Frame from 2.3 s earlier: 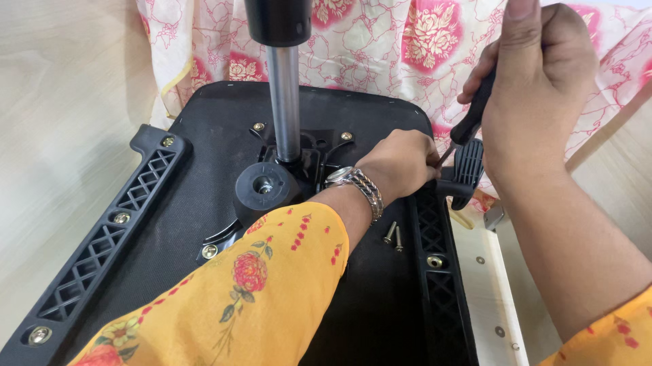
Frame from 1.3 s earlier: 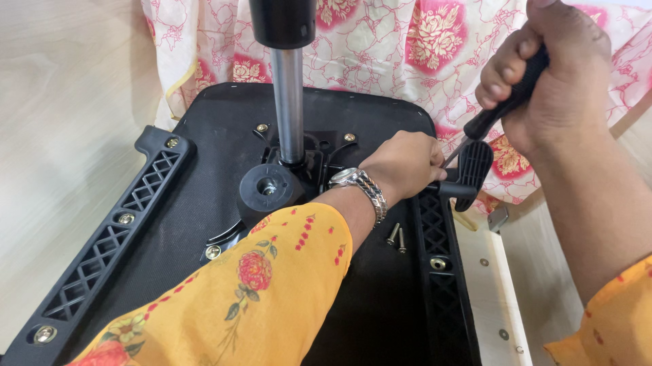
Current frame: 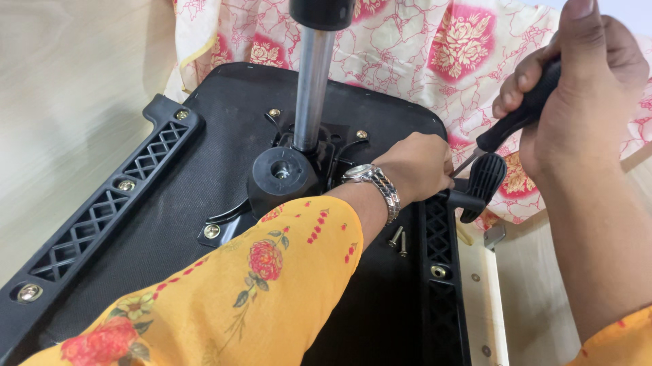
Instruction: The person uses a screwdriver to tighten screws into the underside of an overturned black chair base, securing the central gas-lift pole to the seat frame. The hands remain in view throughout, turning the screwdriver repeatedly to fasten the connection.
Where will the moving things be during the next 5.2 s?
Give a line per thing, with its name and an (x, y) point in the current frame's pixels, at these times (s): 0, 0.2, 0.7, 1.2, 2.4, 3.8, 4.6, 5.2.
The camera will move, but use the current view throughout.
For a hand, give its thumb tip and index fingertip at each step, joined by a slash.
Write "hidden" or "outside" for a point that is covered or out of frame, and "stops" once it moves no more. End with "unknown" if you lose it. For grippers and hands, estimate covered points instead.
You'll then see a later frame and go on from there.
right hand: (585, 23)/(564, 74) (565, 31)/(557, 70) (575, 28)/(558, 80) (596, 33)/(568, 88) (569, 6)/(546, 69) (572, 6)/(563, 81) (591, 16)/(562, 68) (565, 23)/(545, 61)

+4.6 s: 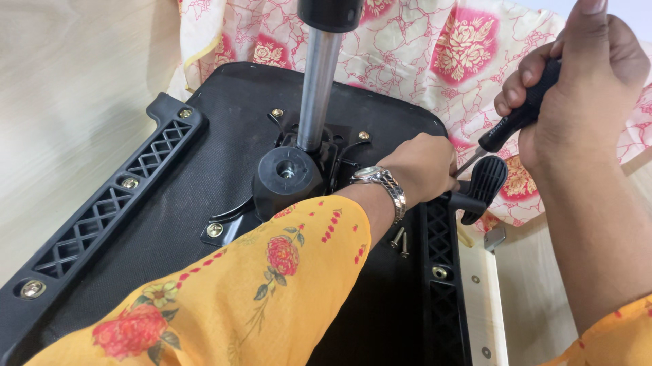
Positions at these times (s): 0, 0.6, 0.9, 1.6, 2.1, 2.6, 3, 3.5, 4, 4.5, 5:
black-handled screwdriver: (513, 121) (510, 118) (502, 124) (525, 119) (508, 120) (524, 118) (523, 120) (519, 122) (507, 118) (510, 117) (547, 129)
right hand: (596, 21)/(566, 72) (570, 28)/(549, 65) (570, 37)/(545, 78) (611, 11)/(578, 83) (562, 26)/(548, 56) (590, 18)/(567, 75) (570, 18)/(561, 60) (589, 12)/(563, 71) (558, 12)/(538, 86) (538, 10)/(521, 59) (600, 40)/(603, 103)

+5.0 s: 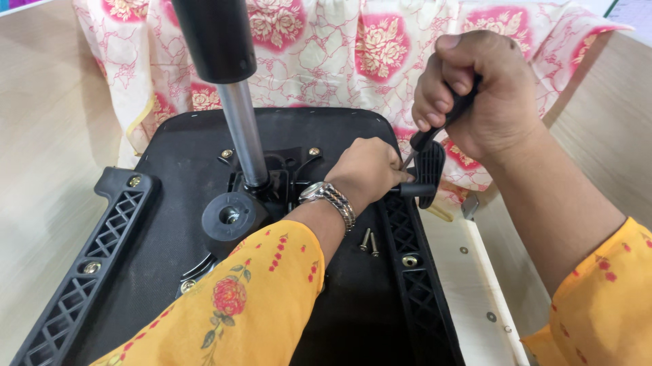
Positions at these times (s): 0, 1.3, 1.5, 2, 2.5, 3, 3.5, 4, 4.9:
black-handled screwdriver: (440, 119) (441, 133) (418, 151) (422, 137) (445, 122) (445, 115) (451, 122) (448, 113) (446, 119)
left hand: (410, 181)/(396, 175) (393, 185)/(397, 177) (393, 186)/(397, 176) (391, 184)/(398, 172) (389, 172)/(399, 172) (399, 180)/(381, 174) (393, 185)/(397, 174) (398, 181)/(393, 174) (397, 179)/(399, 171)
right hand: (451, 39)/(475, 88) (412, 62)/(430, 103) (410, 64)/(415, 131) (418, 45)/(458, 109) (453, 9)/(456, 76) (447, 17)/(443, 75) (443, 31)/(451, 100) (440, 29)/(449, 62) (433, 35)/(442, 90)

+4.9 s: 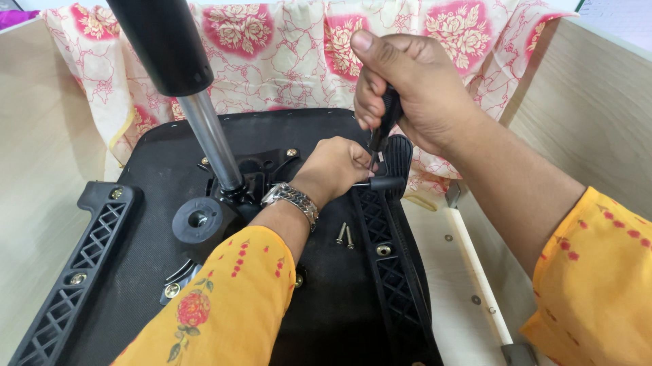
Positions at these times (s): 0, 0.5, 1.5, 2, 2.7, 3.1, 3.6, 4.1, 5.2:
black-handled screwdriver: (389, 116) (380, 118) (381, 110) (370, 116) (380, 110) (386, 113) (392, 106) stops
left hand: (369, 174)/(371, 167) (364, 174)/(370, 167) (361, 171)/(364, 172) (361, 170)/(366, 171) (363, 167)/(367, 167) (365, 167)/(369, 165) (362, 165)/(371, 163) (386, 165)/(381, 154) (366, 168)/(377, 161)
right hand: (366, 39)/(383, 89) (350, 33)/(366, 87) (347, 30)/(368, 72) (333, 55)/(366, 93) (351, 24)/(370, 71) (379, 10)/(386, 65) (381, 21)/(398, 59) (369, 37)/(396, 75) (394, 18)/(393, 61)

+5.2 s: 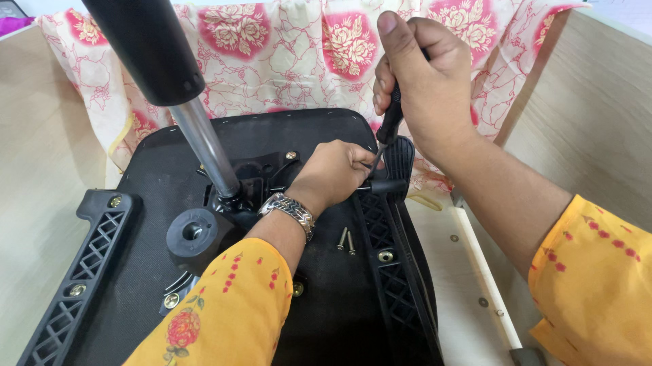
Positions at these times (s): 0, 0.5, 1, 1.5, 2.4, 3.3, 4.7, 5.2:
black-handled screwdriver: (393, 115) (393, 115) (389, 105) (386, 103) (402, 108) (375, 108) (375, 85) (384, 113)
left hand: (365, 172)/(377, 164) (368, 173)/(378, 166) (362, 170)/(373, 160) (363, 171)/(373, 161) (371, 167)/(379, 149) (379, 169)/(373, 162) (375, 173)/(370, 172) (378, 171)/(369, 172)
right hand: (389, 19)/(390, 64) (369, 31)/(397, 83) (371, 24)/(385, 48) (384, 46)/(378, 46) (432, 59)/(427, 83) (380, 57)/(367, 68) (338, 38)/(348, 92) (367, 15)/(402, 73)

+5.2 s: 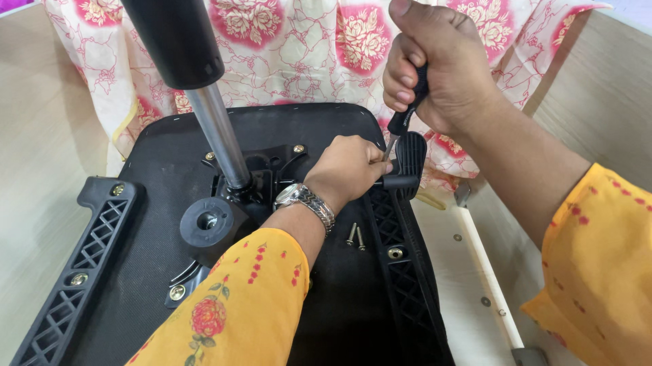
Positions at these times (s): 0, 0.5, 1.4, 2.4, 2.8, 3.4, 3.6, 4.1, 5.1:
black-handled screwdriver: (409, 106) (396, 103) (394, 119) (403, 98) (414, 73) (397, 104) (402, 96) stops
right hand: (400, 3)/(430, 65) (391, 12)/(390, 53) outside/(407, 54) (395, 5)/(410, 60) (394, 19)/(390, 54) outside/(409, 51) outside/(416, 59) outside/(405, 40) outside/(417, 55)

